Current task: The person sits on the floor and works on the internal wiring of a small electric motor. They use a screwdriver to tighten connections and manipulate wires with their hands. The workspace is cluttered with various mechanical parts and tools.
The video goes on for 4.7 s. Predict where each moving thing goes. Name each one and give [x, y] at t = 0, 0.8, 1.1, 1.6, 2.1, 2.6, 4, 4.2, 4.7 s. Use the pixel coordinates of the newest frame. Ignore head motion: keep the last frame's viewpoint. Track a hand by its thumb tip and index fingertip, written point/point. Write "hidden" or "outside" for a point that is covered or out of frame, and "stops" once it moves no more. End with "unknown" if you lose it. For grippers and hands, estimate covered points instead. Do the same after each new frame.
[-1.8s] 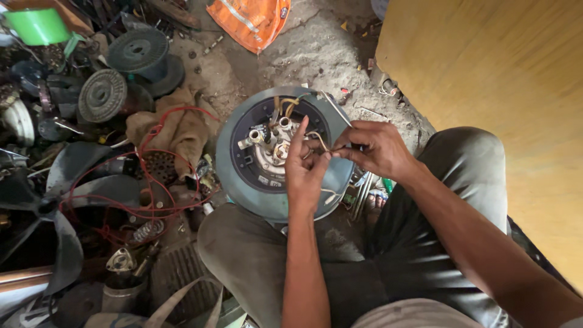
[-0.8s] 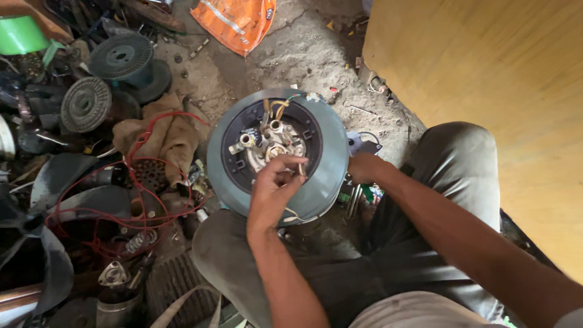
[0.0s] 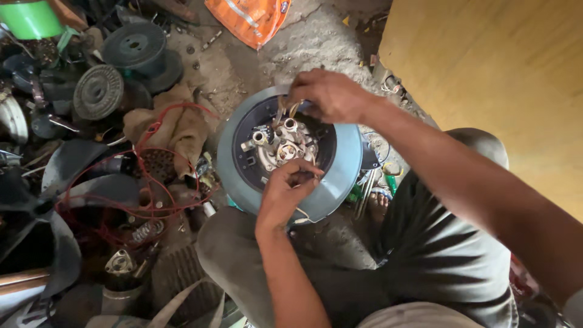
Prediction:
round blue-grey motor housing: [290, 153] [290, 144] [290, 146] [286, 150] [285, 148] [282, 143] [289, 154] [288, 156] [282, 156]
white wire with connector: [301, 193] [300, 188] [298, 189] [298, 190] [299, 190] [300, 183] [302, 183] [286, 175] [264, 205]
left hand: [317, 184]/[318, 174] [315, 189]/[316, 180] [314, 191]/[315, 182] [314, 192]/[315, 182] [315, 192]/[319, 184] [311, 188]/[316, 181] [317, 152]/[313, 142] [295, 140]/[289, 129] [273, 176]/[267, 165]
right hand: [307, 113]/[290, 105] [298, 92]/[288, 86] [298, 96]/[286, 88] [286, 104]/[278, 97] [283, 102]/[273, 90] [284, 92]/[274, 83] [304, 115]/[298, 104] [287, 102]/[282, 97] [273, 121]/[267, 116]

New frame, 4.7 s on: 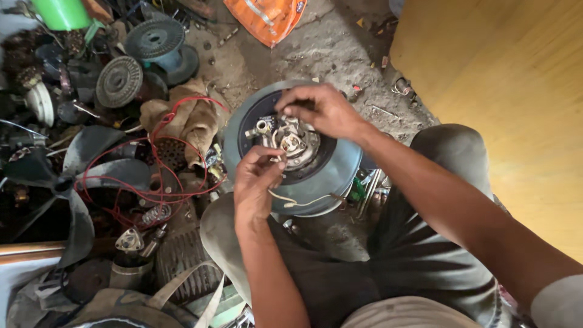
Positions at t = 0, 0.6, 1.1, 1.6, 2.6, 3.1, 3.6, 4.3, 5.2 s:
white wire with connector: [273, 191] [279, 193] [282, 187] [279, 187] [280, 189] [292, 196] [293, 196] [286, 160] [289, 150]
left hand: [283, 165]/[278, 154] [294, 164]/[288, 154] [294, 162]/[288, 152] [290, 159]/[283, 147] [287, 155]/[280, 144] [290, 153]/[286, 142] [286, 148]/[280, 138] [292, 149]/[284, 135] [295, 148]/[274, 118]
right hand: [286, 112]/[280, 108] [332, 128]/[328, 120] [316, 128]/[314, 118] [307, 110]/[303, 104] [292, 98]/[290, 112] [306, 135]/[294, 122] [315, 133]/[308, 118] [301, 151]/[299, 144] [303, 149]/[306, 142]

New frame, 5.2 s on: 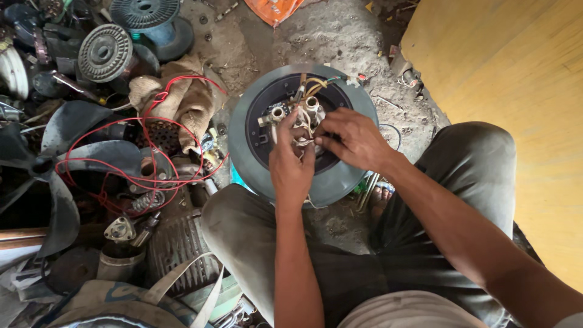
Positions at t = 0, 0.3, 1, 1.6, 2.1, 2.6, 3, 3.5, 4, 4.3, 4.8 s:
white wire with connector: [304, 144] [304, 143] [295, 145] [291, 144] [292, 144] [291, 145] [292, 145] [292, 144] [291, 144] [291, 151] [271, 144]
left hand: [311, 142]/[293, 109] [310, 143]/[284, 101] [304, 140]/[264, 104] [300, 139]/[256, 107] [300, 138]/[256, 106] [299, 139]/[255, 107] [299, 139]/[257, 107] [299, 139]/[256, 108] [302, 140]/[257, 106] [305, 150]/[265, 108] [285, 143]/[267, 103]
right hand: [319, 144]/[322, 137] [318, 143]/[321, 136] [323, 132]/[319, 123] [308, 135]/[308, 125] [307, 133]/[312, 125] [308, 135]/[311, 124] [310, 134]/[311, 123] [311, 136]/[309, 126] [312, 142]/[307, 130] [325, 137]/[321, 128] [320, 146]/[316, 137]

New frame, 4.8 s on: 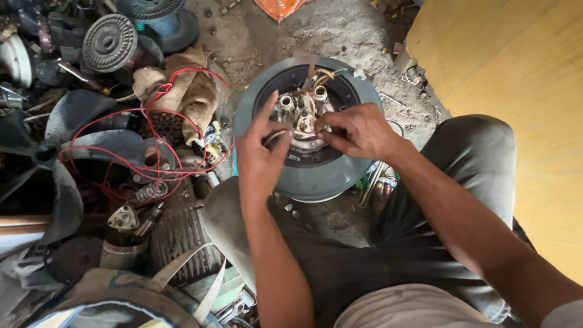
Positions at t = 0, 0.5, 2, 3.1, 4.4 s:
white wire with connector: [276, 135] [296, 135] [294, 134] [287, 133] [286, 133]
left hand: [290, 134]/[273, 93] [300, 140]/[293, 109] [306, 129]/[273, 95] [302, 125]/[261, 99] [302, 126]/[260, 99]
right hand: [324, 138]/[321, 129] [328, 137]/[325, 131] [326, 123]/[319, 112] [312, 124]/[316, 114] [335, 115]/[315, 107]

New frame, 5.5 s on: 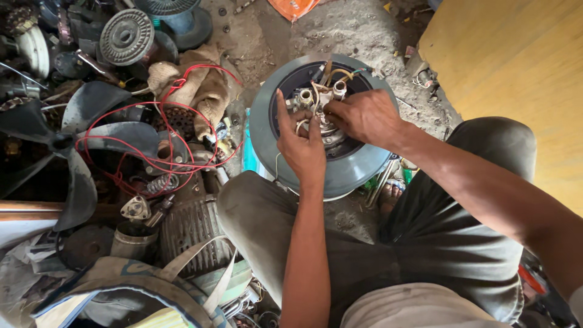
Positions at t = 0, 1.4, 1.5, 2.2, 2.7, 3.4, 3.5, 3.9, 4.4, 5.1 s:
right hand: [331, 119]/[334, 111] [333, 120]/[329, 110] [333, 120]/[331, 110] [335, 117]/[330, 110] [330, 118]/[329, 107] [334, 116]/[331, 106] [335, 116]/[332, 107] [331, 115]/[336, 107] [345, 115]/[341, 105] [335, 121]/[332, 114]

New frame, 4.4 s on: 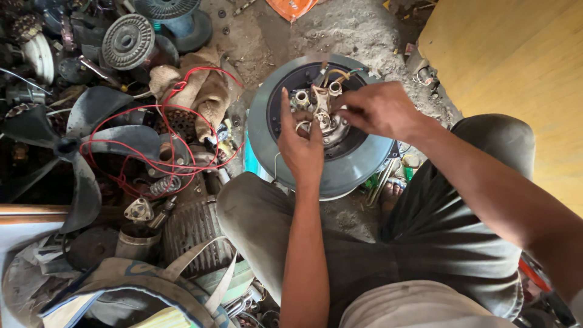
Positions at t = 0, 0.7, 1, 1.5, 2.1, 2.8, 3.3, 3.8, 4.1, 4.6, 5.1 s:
white wire with connector: [301, 125] [301, 121] [301, 121] [277, 126] stops
left hand: [316, 122]/[280, 89] [312, 119]/[282, 86] [313, 118]/[290, 88] [331, 122]/[302, 87] [338, 125]/[284, 101] stops
right hand: [342, 116]/[338, 106] [332, 122]/[329, 115] [334, 118]/[331, 111] [337, 112]/[333, 107] [349, 109]/[343, 101] [352, 112]/[346, 99] [347, 115]/[342, 100] [346, 115]/[347, 104] stops

